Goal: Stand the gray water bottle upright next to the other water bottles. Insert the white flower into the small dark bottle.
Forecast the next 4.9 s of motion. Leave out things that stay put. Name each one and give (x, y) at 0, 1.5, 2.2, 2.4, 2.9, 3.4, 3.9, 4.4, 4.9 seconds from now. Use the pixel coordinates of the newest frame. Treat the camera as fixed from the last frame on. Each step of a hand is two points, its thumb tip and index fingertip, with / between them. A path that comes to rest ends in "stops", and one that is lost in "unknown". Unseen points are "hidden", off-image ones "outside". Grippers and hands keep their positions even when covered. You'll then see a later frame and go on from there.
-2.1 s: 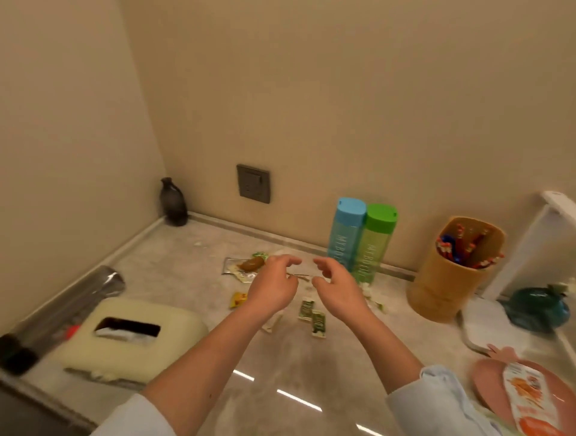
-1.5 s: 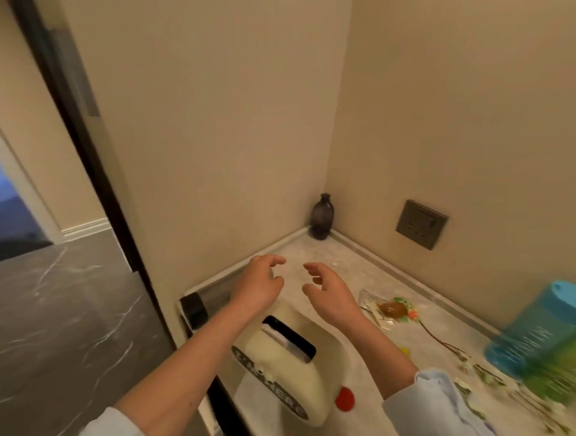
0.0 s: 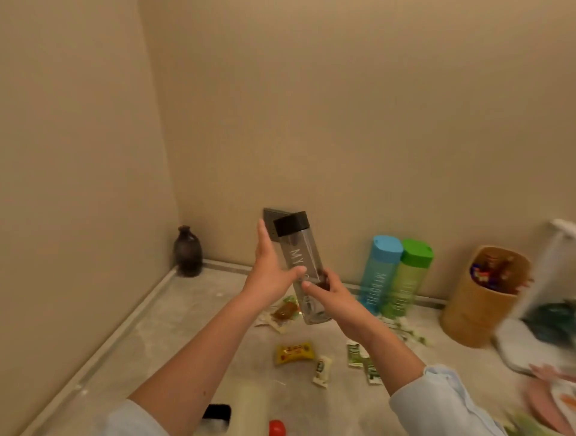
gray water bottle with black cap: (303, 267) (444, 260) (427, 287) (423, 287) (426, 287) (435, 284) stops
white flower sprig: (396, 327) (396, 327) (396, 327) (396, 327) (396, 327) (396, 327) (368, 341) (346, 238) (245, 210)
left hand: (308, 267)/(261, 218) (458, 252)/(441, 222) (411, 275)/(364, 238) (405, 285)/(361, 252) (407, 288)/(368, 257) (371, 311)/(364, 291) (359, 334)/(363, 326) (336, 254)/(339, 256) (239, 224)/(238, 212)
right hand: (299, 281)/(309, 270) (446, 248)/(458, 214) (434, 271)/(440, 246) (435, 280)/(436, 242) (442, 278)/(443, 239) (419, 286)/(418, 257) (393, 343)/(387, 317) (361, 264)/(392, 234) (245, 218)/(242, 222)

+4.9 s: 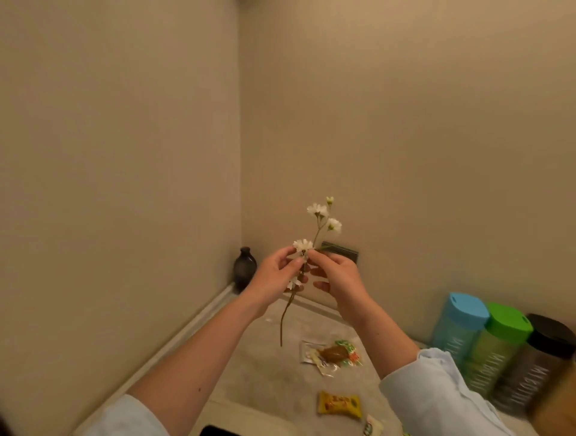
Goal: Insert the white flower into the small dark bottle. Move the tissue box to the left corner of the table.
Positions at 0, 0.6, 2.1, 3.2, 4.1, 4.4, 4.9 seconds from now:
white flower sprig: (311, 245) (265, 187) (260, 230) stops
cream "I'M HERE" tissue box: (239, 421) hidden hidden outside (254, 427) (271, 369) (290, 313)
left hand: (303, 257)/(303, 245) (238, 216)/(242, 208) (231, 250)/(231, 245) (217, 411)/(230, 391) (246, 412)/(252, 381) (251, 385)/(258, 333) (279, 322)/(282, 287)
right hand: (309, 252)/(305, 255) (261, 194)/(261, 193) (255, 256)/(266, 253) (228, 435)/(234, 404) (255, 378)/(254, 368) (263, 338)/(263, 322) (283, 287)/(287, 274)

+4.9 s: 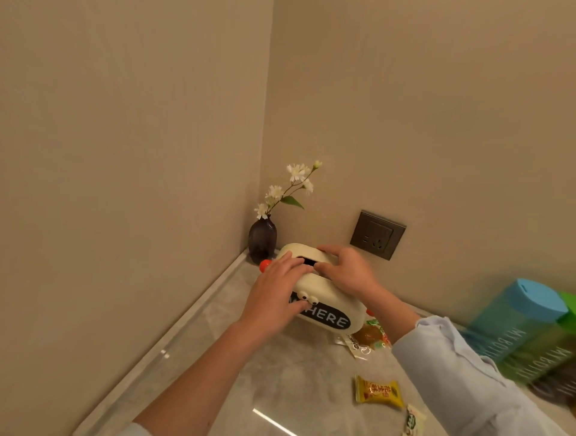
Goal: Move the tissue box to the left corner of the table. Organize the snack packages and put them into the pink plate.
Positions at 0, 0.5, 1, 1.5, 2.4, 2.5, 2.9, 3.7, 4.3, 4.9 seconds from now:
cream "I'M HERE" tissue box: (317, 289) (317, 284) (310, 279) (305, 275) stops
floral fabric pouch: hidden hidden hidden outside outside outside outside outside outside (478, 350)
bunch of snack packages: (373, 364) (373, 364) (373, 364) (377, 363) (407, 426) outside (405, 433) stops
left hand: (312, 303)/(315, 264) (316, 289)/(319, 258) (303, 288)/(308, 257) (367, 353)/(371, 314) outside/(421, 434) outside outside outside outside (500, 313)/(479, 310)
right hand: (314, 262)/(316, 246) (321, 255)/(320, 246) (343, 271)/(348, 255) (391, 349)/(387, 327) outside/(417, 413) outside outside outside outside (558, 341)/outside

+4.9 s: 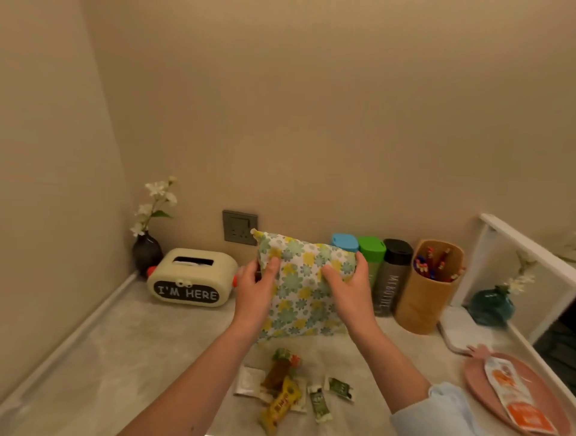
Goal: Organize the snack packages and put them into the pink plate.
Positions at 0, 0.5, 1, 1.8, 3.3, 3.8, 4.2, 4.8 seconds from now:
floral fabric pouch: (301, 288) (281, 264) (280, 261) (280, 275) (283, 269) stops
bunch of snack packages: (286, 387) (286, 387) (286, 387) (286, 387) (290, 388) (289, 393) (287, 394) (302, 395)
left hand: (279, 252)/(281, 257) (251, 233)/(251, 234) (245, 232)/(250, 238) (255, 239)/(258, 240) (293, 404)/(281, 359) (288, 410)/(274, 389) (288, 424)/(271, 405) (298, 418)/(289, 385)
right hand: (325, 262)/(358, 246) (289, 247)/(312, 233) (296, 242)/(307, 223) (302, 247)/(298, 249) (300, 408)/(312, 365) (305, 419)/(303, 391) (318, 423)/(308, 405) (324, 419)/(318, 394)

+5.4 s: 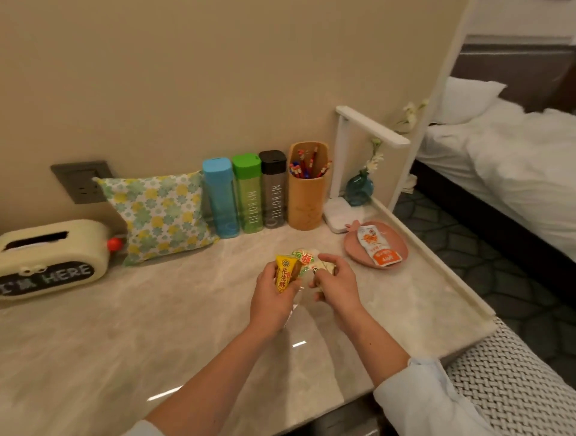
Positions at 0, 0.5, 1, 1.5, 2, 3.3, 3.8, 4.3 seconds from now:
bunch of snack packages: (300, 271) (380, 235) (386, 225) (394, 227) (391, 233) (413, 229) stops
left hand: (299, 279)/(291, 265) (374, 243)/(364, 228) (386, 217)/(361, 219) (362, 204)/(366, 202) (361, 232)/(364, 222) (365, 244)/(353, 229) (372, 243)/(362, 229) (366, 240)/(347, 224)
right hand: (317, 280)/(316, 257) (392, 253)/(381, 225) (383, 216)/(372, 217) (388, 226)/(381, 217) (394, 236)/(383, 224) (396, 246)/(392, 222) (396, 245)/(398, 226) (391, 248)/(396, 229)

